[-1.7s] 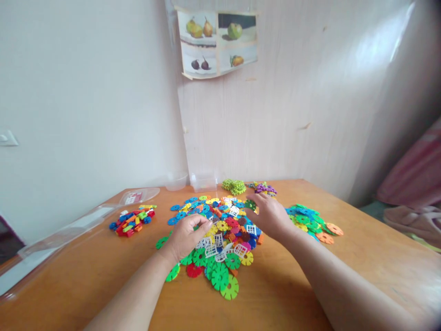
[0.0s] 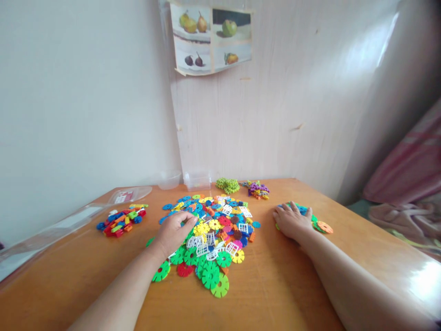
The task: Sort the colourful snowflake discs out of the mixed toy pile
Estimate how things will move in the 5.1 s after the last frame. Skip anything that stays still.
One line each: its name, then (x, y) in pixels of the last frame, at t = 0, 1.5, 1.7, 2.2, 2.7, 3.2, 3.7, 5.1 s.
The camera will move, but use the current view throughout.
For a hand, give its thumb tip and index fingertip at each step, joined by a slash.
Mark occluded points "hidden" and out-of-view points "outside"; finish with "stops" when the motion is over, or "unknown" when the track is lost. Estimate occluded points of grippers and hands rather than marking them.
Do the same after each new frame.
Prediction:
yellow snowflake disc: (214, 224) (215, 226) (218, 226) (225, 226) (258, 211) (287, 212) hidden (288, 211)
yellow snowflake disc: hidden hidden hidden hidden hidden (203, 229) (202, 228) (223, 226)
left hand: (197, 219)/(195, 226) (216, 233)/(220, 229) (217, 232)/(222, 228) (219, 230)/(225, 227) (208, 222)/(210, 221) (199, 226)/(203, 224) (199, 231)/(203, 225) (218, 226)/(217, 219)
right hand: (277, 213)/(275, 212) (231, 231)/(228, 220) (230, 231)/(225, 220) (225, 239)/(220, 220) (255, 213)/(254, 206) (284, 214)/(287, 211) (283, 209)/(285, 204) (232, 235)/(228, 223)

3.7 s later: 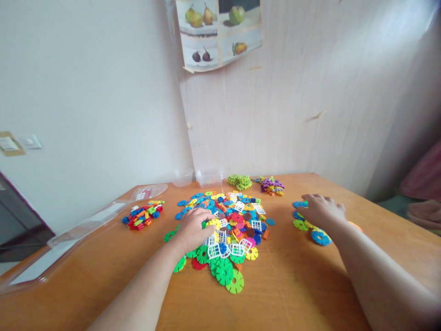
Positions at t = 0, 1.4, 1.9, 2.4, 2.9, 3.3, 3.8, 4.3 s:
yellow snowflake disc: (215, 223) (235, 223) hidden hidden hidden hidden hidden hidden
yellow snowflake disc: hidden hidden (211, 222) (211, 222) (210, 220) (211, 218) (238, 210) (270, 204)
left hand: (212, 226)/(215, 220) (230, 222)/(229, 215) (211, 214)/(210, 215) (208, 220)/(210, 218) (208, 224)/(209, 218) (209, 215)/(209, 212) (240, 213)/(239, 204) (236, 207)/(235, 204)
right hand: (300, 206)/(302, 200) (245, 231)/(240, 219) unknown

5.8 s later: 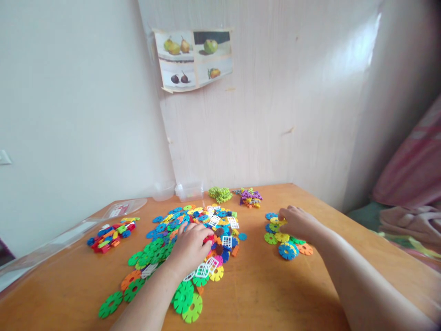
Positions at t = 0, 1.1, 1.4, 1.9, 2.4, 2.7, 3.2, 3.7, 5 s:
red snowflake disc: (209, 239) (232, 247) (239, 237) (274, 222) (279, 224) (282, 223) (283, 226) stops
left hand: (212, 241)/(215, 238) (231, 240)/(228, 225) (225, 236)/(223, 222) (199, 226)/(201, 223) (187, 230)/(190, 228) (189, 233)/(193, 230) (206, 235)/(209, 227) (199, 240)/(205, 238) (221, 253)/(224, 244)
right hand: (284, 228)/(281, 222) (227, 257)/(225, 246) (241, 244)/(239, 238) (272, 227)/(273, 223) (280, 229)/(280, 227) (281, 228)/(281, 226) (263, 227)/(259, 221) (240, 245)/(232, 240) (243, 241)/(238, 244)

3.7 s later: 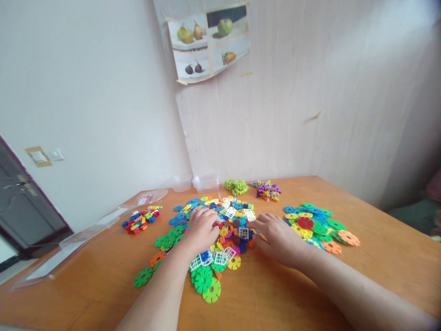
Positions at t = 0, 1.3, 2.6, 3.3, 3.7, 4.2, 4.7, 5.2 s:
left hand: (216, 229)/(222, 228) (237, 242)/(240, 234) (219, 227)/(223, 229) (205, 217)/(210, 209) (209, 220)/(209, 211) (208, 220)/(209, 213) (212, 217)/(214, 220) (238, 225)/(238, 217)
right hand: (257, 236)/(248, 231) (260, 233)/(254, 235) (257, 234)/(249, 230) (252, 232)/(248, 230) (251, 233)/(247, 231) (251, 232)/(247, 230) (251, 232)/(246, 230) (242, 240)/(237, 223)

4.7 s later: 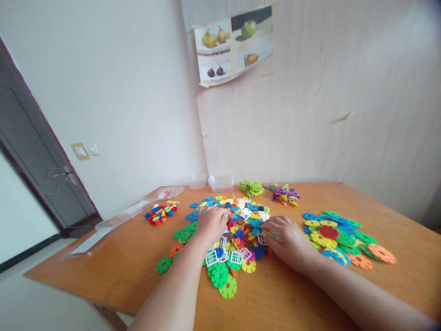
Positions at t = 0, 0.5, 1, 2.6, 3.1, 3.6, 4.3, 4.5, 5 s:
blue snowflake disc: hidden (253, 227) (284, 222) hidden hidden hidden hidden hidden hidden
left hand: (226, 215)/(229, 219) (254, 225)/(253, 217) (243, 216)/(242, 210) (216, 216)/(218, 210) (218, 217)/(217, 212) (220, 217)/(217, 212) (222, 218)/(219, 213) (217, 212)/(215, 210) unknown
right hand: (266, 234)/(261, 232) (257, 241)/(252, 224) (283, 226)/(280, 218) (317, 209)/(324, 208) (310, 218)/(314, 214) (302, 227)/(304, 222) (294, 217)/(296, 215) (262, 222)/(263, 211) (237, 233)/(245, 219)

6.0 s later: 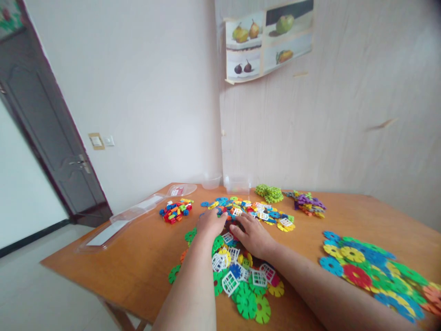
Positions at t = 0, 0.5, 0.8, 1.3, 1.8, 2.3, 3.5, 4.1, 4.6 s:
left hand: (226, 213)/(220, 212) (226, 213)/(220, 212) (228, 214)/(223, 215) (229, 214)/(224, 212) (231, 213)/(225, 212) (236, 214)/(230, 209) (252, 222)/(253, 217) (270, 233)/(276, 221) (247, 210)/(247, 202)
right hand: (232, 226)/(233, 219) (265, 212)/(268, 213) (257, 215)/(259, 219) (245, 222)/(247, 220) (331, 220)/(327, 223) (334, 243)/(340, 236) (272, 231)/(268, 225) (269, 224)/(265, 227) (272, 230)/(267, 225)

